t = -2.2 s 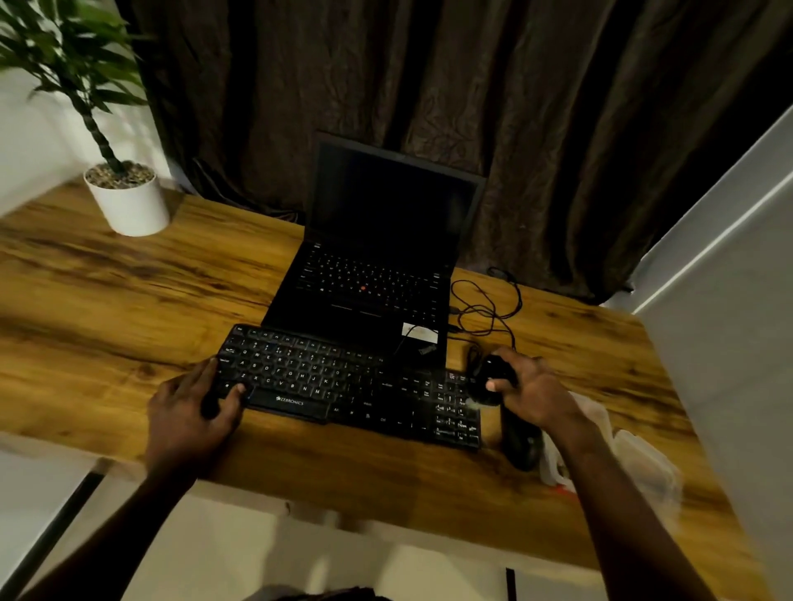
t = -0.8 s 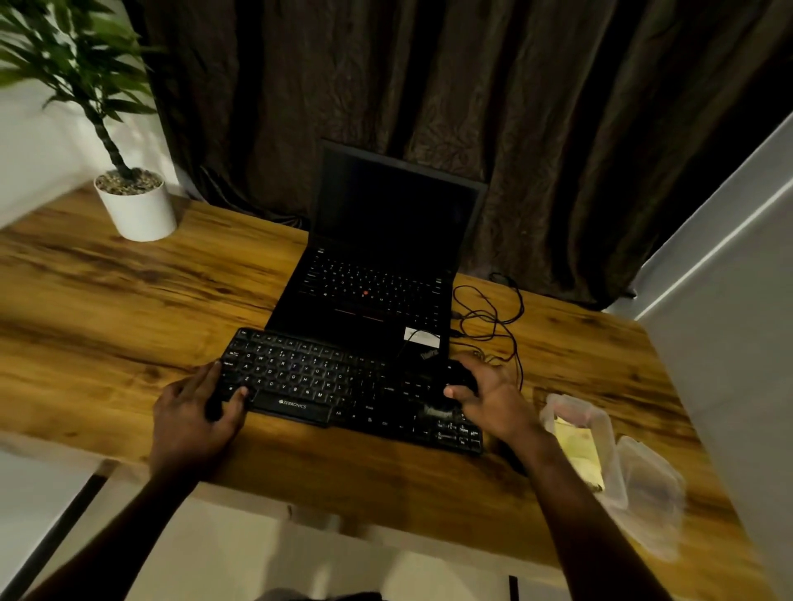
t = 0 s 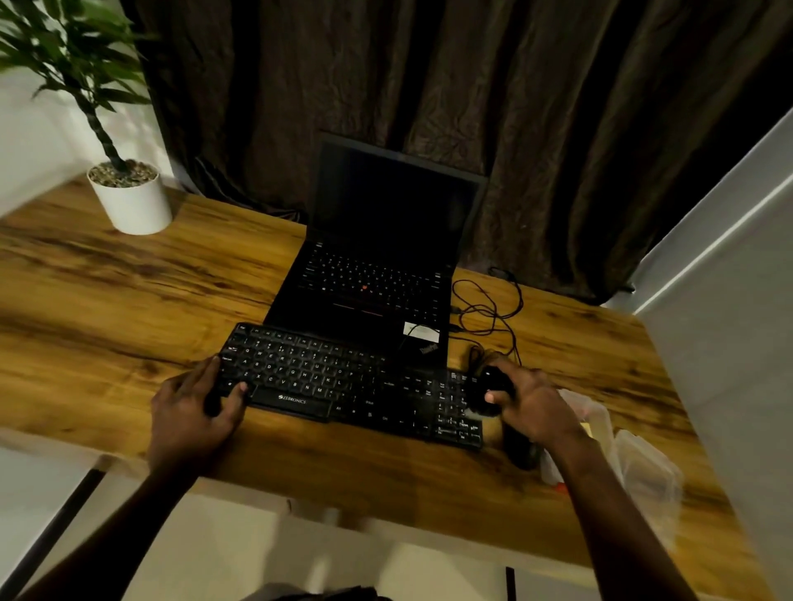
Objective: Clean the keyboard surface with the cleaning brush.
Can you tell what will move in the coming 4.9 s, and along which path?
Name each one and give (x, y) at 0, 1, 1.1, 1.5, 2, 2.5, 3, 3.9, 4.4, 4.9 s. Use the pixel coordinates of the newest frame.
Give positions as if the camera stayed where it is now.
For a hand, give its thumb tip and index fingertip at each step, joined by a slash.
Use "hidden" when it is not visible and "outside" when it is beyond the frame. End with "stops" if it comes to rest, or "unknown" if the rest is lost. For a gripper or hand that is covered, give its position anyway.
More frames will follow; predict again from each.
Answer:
black cleaning brush: (488, 389) (473, 398) (496, 404) (467, 399) (449, 397) (459, 401) (470, 402) (470, 408) (465, 409) (434, 402)
right hand: (490, 393)/(484, 362) (471, 405)/(468, 374) (493, 413)/(490, 379) (464, 405)/(463, 375) (442, 401)/(441, 368) (454, 404)/(453, 373) (468, 407)/(468, 377) (463, 412)/(467, 380) (463, 415)/(464, 378) (429, 411)/(425, 374)

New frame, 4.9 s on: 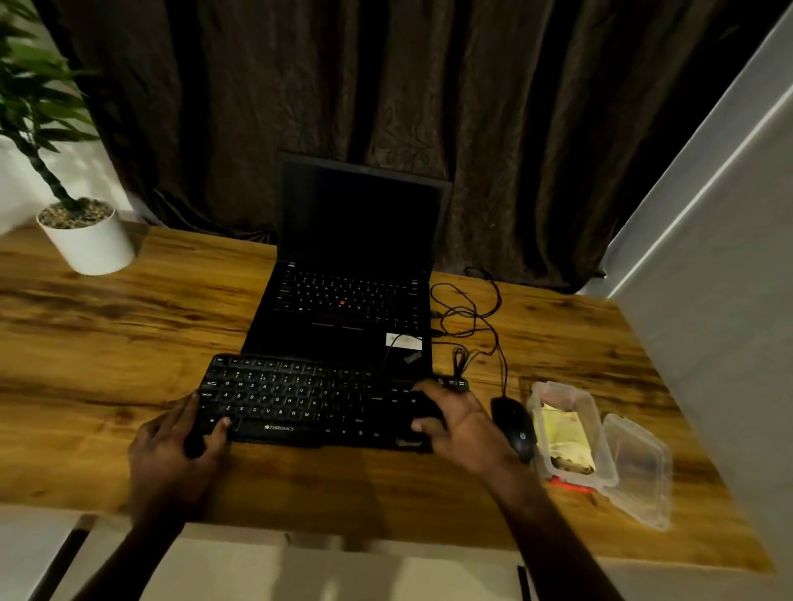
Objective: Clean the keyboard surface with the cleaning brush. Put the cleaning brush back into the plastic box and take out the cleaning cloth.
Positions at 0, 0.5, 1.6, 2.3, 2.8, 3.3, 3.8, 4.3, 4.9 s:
black cleaning brush: (421, 413) (395, 411) (271, 386) (350, 414) (447, 441) (495, 467) (498, 482) stops
left hand: (223, 424)/(193, 403) (224, 423)/(193, 398) (176, 419)/(184, 394) (339, 401)/(353, 391) (448, 429)/(460, 414) (492, 447)/(492, 438) (491, 470)/(493, 464) (505, 467)/(502, 464) (551, 478)/(564, 450)
right hand: (417, 422)/(410, 386) (389, 415)/(384, 380) (260, 381)/(276, 374) (347, 411)/(354, 404) (453, 423)/(449, 416) (502, 465)/(505, 444) (508, 477)/(518, 473) (531, 460)/(528, 477) (559, 457)/(564, 415)

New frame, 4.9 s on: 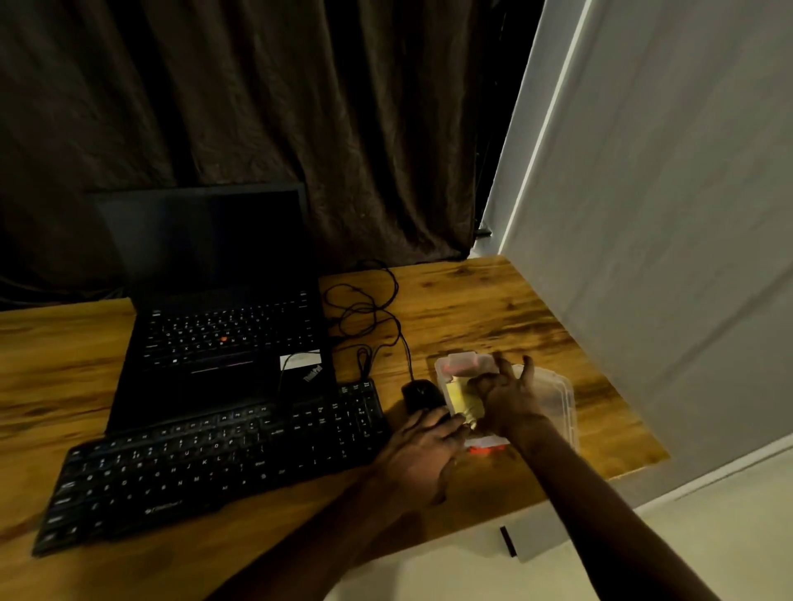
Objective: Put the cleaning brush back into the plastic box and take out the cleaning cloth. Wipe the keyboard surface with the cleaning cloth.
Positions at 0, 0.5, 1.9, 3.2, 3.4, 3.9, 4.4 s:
yellow cleaning cloth: (466, 398) (456, 361) (116, 489) (80, 449) (90, 446) (98, 441) (108, 440)
left hand: (460, 452)/(469, 419) (440, 392)/(442, 384) (96, 477)/(121, 443) (37, 569)/(36, 428) (73, 543)/(47, 430) unknown
right hand: (473, 425)/(471, 382) (468, 383)/(458, 361) (106, 475)/(113, 465) (46, 482)/(68, 455) (70, 489)/(70, 463) (74, 485)/(90, 465) (87, 473)/(103, 461)

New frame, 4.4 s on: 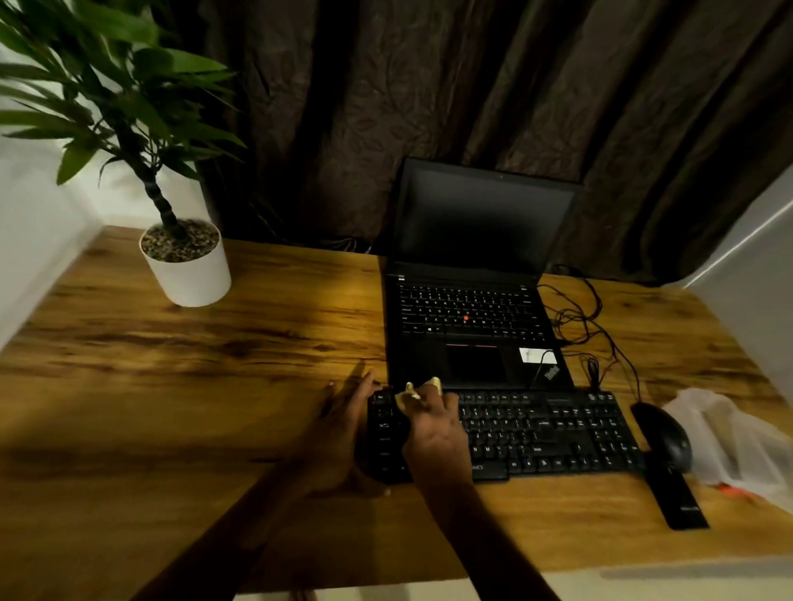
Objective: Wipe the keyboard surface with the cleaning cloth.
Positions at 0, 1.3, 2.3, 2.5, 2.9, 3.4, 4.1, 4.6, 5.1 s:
yellow cleaning cloth: (419, 395) (485, 399) (502, 400) (526, 402) (543, 405) (546, 409) (533, 415) (537, 417) (514, 417)
right hand: (417, 423)/(406, 412) (481, 432)/(469, 406) (496, 440)/(479, 408) (526, 435)/(514, 403) (535, 441)/(529, 406) (540, 439)/(533, 411) (528, 456)/(520, 418) (531, 458)/(524, 422) (516, 455)/(501, 419)

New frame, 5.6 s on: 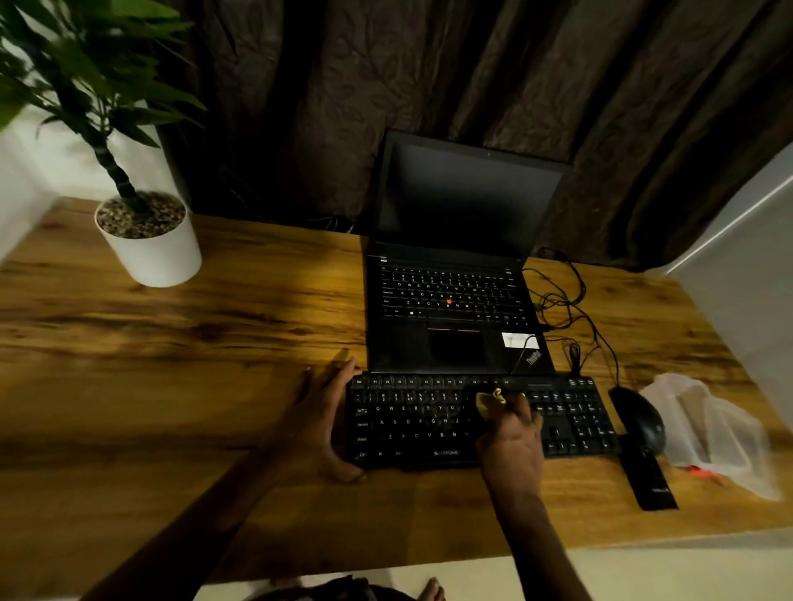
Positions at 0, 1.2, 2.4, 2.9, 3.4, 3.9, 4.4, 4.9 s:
yellow cleaning cloth: (494, 401) (444, 397) (409, 396) (394, 395) (392, 396) (392, 405) (417, 408) (430, 405)
right hand: (492, 438)/(488, 410) (438, 441)/(427, 411) (411, 433)/(392, 405) (395, 433)/(377, 407) (391, 439)/(374, 409) (384, 445)/(371, 420) (414, 452)/(396, 420) (426, 448)/(410, 421)

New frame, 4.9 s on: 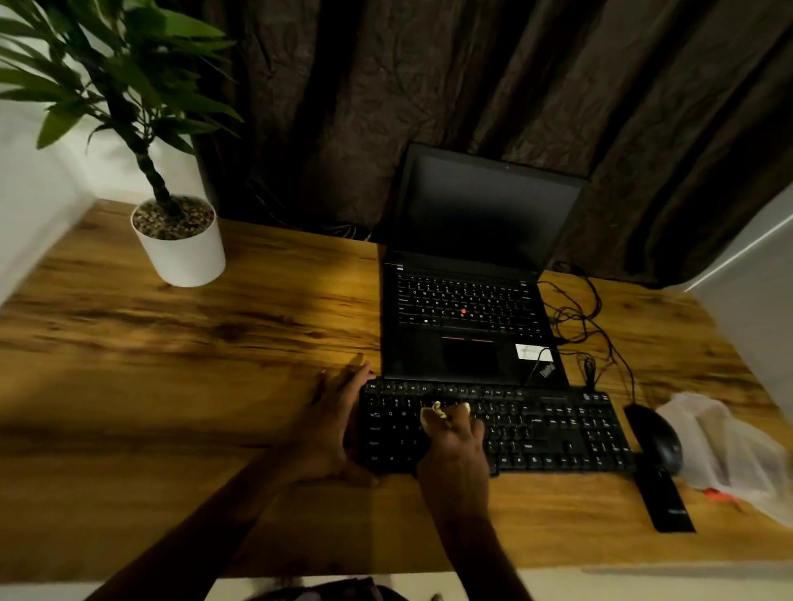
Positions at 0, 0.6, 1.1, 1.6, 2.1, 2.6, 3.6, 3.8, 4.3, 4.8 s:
yellow cleaning cloth: (442, 413) (438, 416) (456, 416) (477, 418) (499, 420) (534, 424) (542, 434) (512, 435) (481, 435) (468, 435)
right hand: (438, 456)/(423, 428) (432, 456)/(419, 426) (451, 455)/(438, 425) (475, 460)/(462, 425) (495, 464)/(485, 427) (524, 463)/(520, 426) (528, 469)/(529, 441) (497, 473)/(495, 437) (475, 482)/(463, 441) (458, 474)/(448, 436)

